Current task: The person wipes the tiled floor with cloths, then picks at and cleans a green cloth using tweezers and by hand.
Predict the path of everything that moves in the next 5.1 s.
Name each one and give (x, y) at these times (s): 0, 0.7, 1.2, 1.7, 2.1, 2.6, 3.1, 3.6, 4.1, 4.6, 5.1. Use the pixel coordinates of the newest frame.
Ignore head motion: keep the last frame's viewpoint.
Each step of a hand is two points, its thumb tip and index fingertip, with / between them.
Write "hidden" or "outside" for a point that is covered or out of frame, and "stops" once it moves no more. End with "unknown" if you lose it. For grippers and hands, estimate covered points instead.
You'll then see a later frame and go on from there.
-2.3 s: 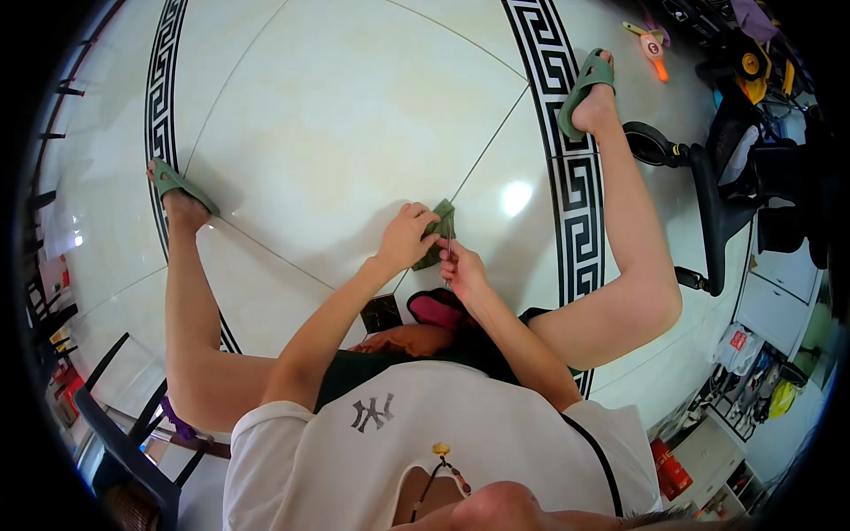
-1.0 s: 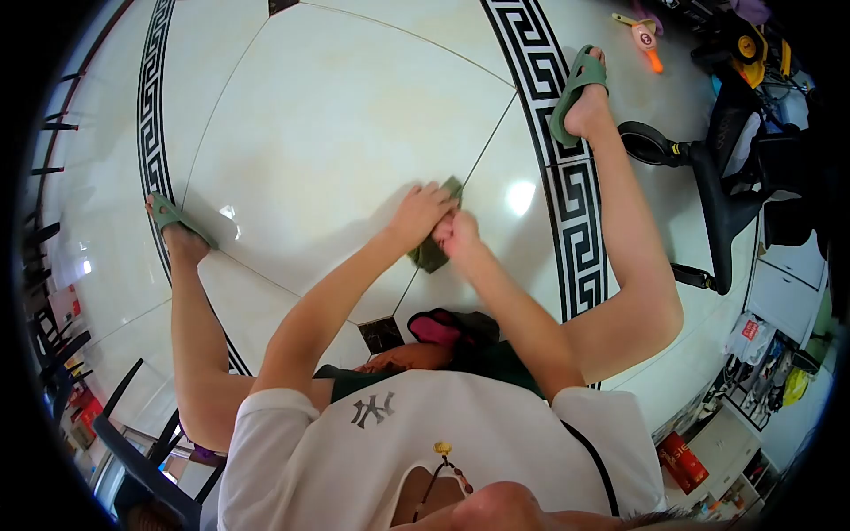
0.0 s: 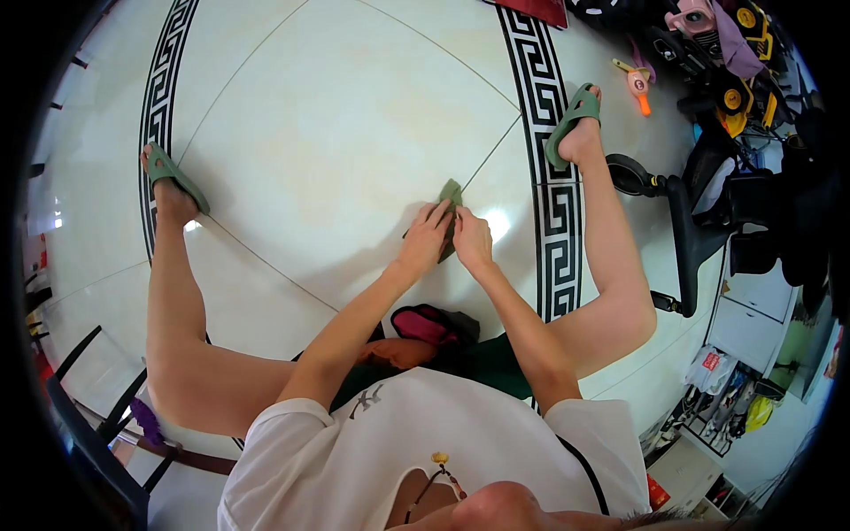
green cloth: (450, 212) (451, 207) (445, 204) (456, 202) (471, 197) (472, 208) (463, 207) (460, 204) (477, 176) (471, 182) (497, 145)
metal tweezers: (457, 216) hidden hidden hidden (489, 189) (501, 179) (480, 185) (470, 191) hidden hidden hidden
left hand: (444, 239)/(451, 214) (443, 252)/(448, 226) (441, 252)/(445, 239) (441, 248)/(445, 233) (469, 184)/(474, 164) (473, 181)/(473, 175) (467, 180)/(470, 177) (456, 180)/(459, 170) stops
right hand: (457, 220)/(459, 210) (455, 214)/(458, 215) (454, 212)/(456, 211) (469, 197)/(470, 194) (489, 192)/(489, 181) (501, 188)/(502, 172) (478, 185)/(473, 191) (473, 180)/(470, 186) (490, 158)/(484, 164) (487, 169)/(480, 176) (518, 123)/(512, 127)

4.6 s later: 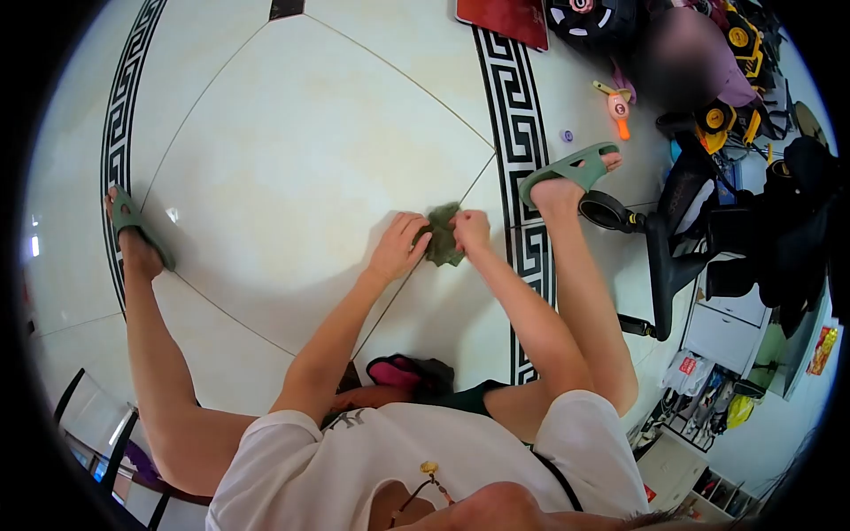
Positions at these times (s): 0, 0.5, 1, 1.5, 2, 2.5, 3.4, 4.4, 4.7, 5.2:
green cloth: (442, 235) (470, 186) (465, 191) (470, 185) (472, 183) (416, 281) (425, 273) (432, 257) (441, 250) (450, 237)
right hand: (458, 217)/(452, 224) (492, 161)/(486, 166) (486, 173)/(481, 178) (492, 164)/(486, 169) (492, 161)/(488, 166) (429, 258)/(423, 270) (442, 258)/(435, 267) (442, 235)/(433, 241) (446, 226)/(440, 235) (457, 212)/(452, 220)

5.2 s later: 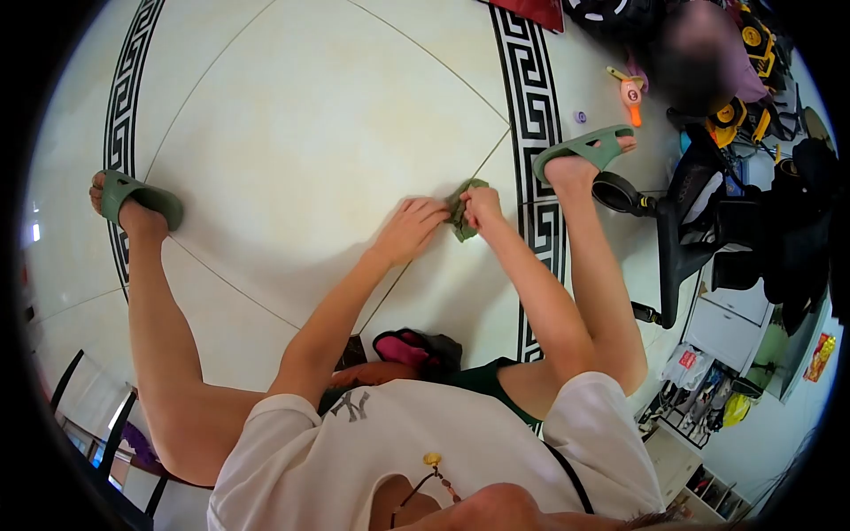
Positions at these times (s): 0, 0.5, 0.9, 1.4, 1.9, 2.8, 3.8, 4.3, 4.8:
green cloth: (462, 210) (474, 175) (473, 175) (472, 175) (471, 175) (465, 180) (482, 157) (473, 166) (488, 145)
right hand: (470, 185)/(465, 193) (490, 159)/(484, 168) (497, 157)/(489, 171) (494, 158)/(484, 172) (493, 160)/(483, 175) (484, 165)/(478, 173) (499, 142)/(492, 153) (493, 152)/(488, 164) (509, 129)/(500, 142)

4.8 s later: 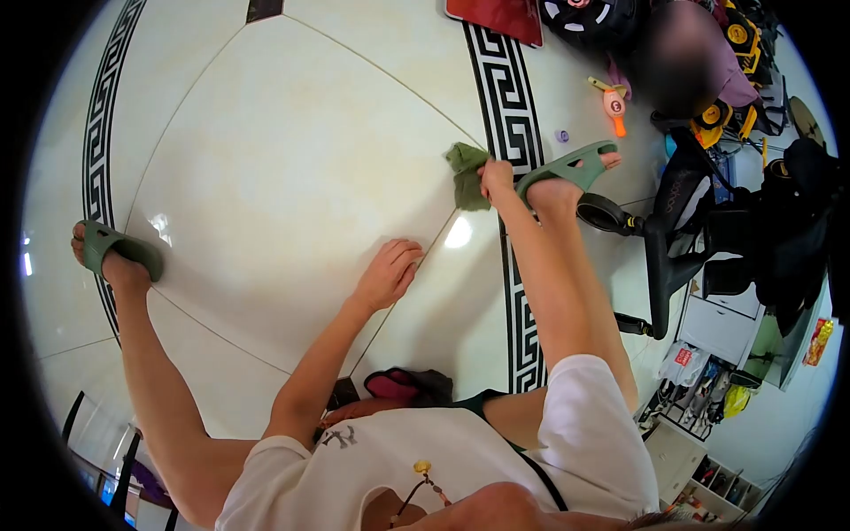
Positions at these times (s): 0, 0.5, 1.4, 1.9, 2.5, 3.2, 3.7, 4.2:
green cloth: (467, 175) (475, 174) (473, 165) (476, 173) (460, 210) (445, 245) (458, 207) (445, 219)
right hand: (488, 157)/(480, 171) (491, 156)/(491, 168) (488, 147)/(483, 149) (500, 164)/(498, 166) (465, 221)/(467, 225) (465, 216)/(469, 219) (487, 174)/(490, 176) (476, 199)/(477, 194)

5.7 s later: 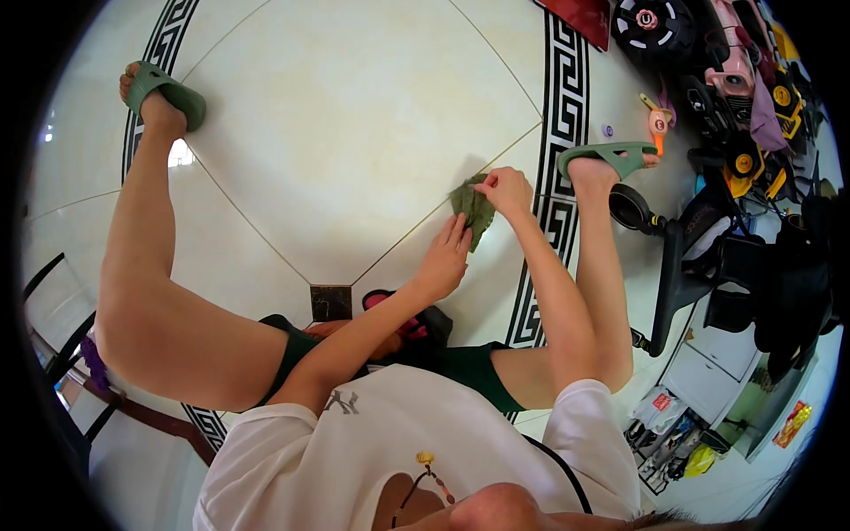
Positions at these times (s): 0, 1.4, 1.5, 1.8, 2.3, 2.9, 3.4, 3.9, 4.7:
green cloth: (471, 207) (453, 214) (491, 189) (472, 198) (408, 249) (423, 242) (416, 244) (401, 254) (400, 255)
metal tweezers: (479, 186) (492, 164) (493, 162) (488, 171) (469, 187) (445, 209) hidden hidden hidden
left hand: (463, 263)/(466, 232) (456, 287)/(459, 259) (451, 292)/(458, 265) (455, 309)/(455, 280) (417, 336)/(417, 303) (407, 337)/(408, 306) unknown
right hand: (478, 187)/(488, 190) (449, 205)/(458, 198) (490, 170)/(501, 169) (465, 189)/(474, 183) (390, 256)/(396, 250) (419, 228)/(427, 223) (399, 246)/(405, 241) (383, 262)/(388, 255) (379, 265)/(384, 258)

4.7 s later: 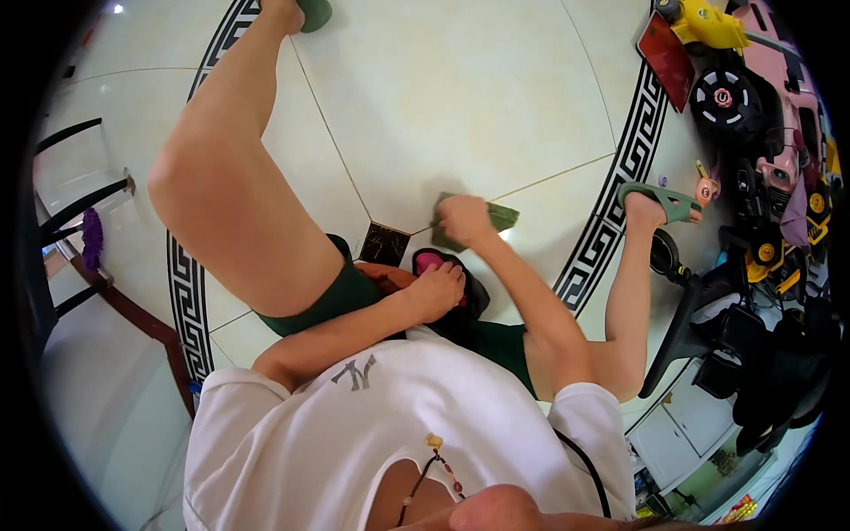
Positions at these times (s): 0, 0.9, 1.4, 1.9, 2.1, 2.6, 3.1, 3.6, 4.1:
green cloth: (467, 222) (459, 225) (470, 221) (471, 221) (472, 223) (427, 226) (416, 234) (416, 234) (438, 236)
metal tweezers: hidden (485, 226) (484, 210) (484, 207) (480, 208) (457, 218) (445, 220) (444, 218) (466, 216)
left hand: (452, 304)/(456, 280) (445, 259)/(448, 229) (463, 269)/(462, 238) (460, 270)/(460, 239) (459, 278)/(462, 245) (443, 294)/(444, 257) (441, 289)/(443, 259) stops
right hand: (445, 224)/(452, 219) (486, 226)/(491, 224) (485, 211)/(491, 209) (487, 208)/(493, 207) (483, 208)/(491, 208) (433, 229)/(440, 226) (424, 232)/(430, 229) (421, 232)/(424, 228) (440, 229)/(442, 227)

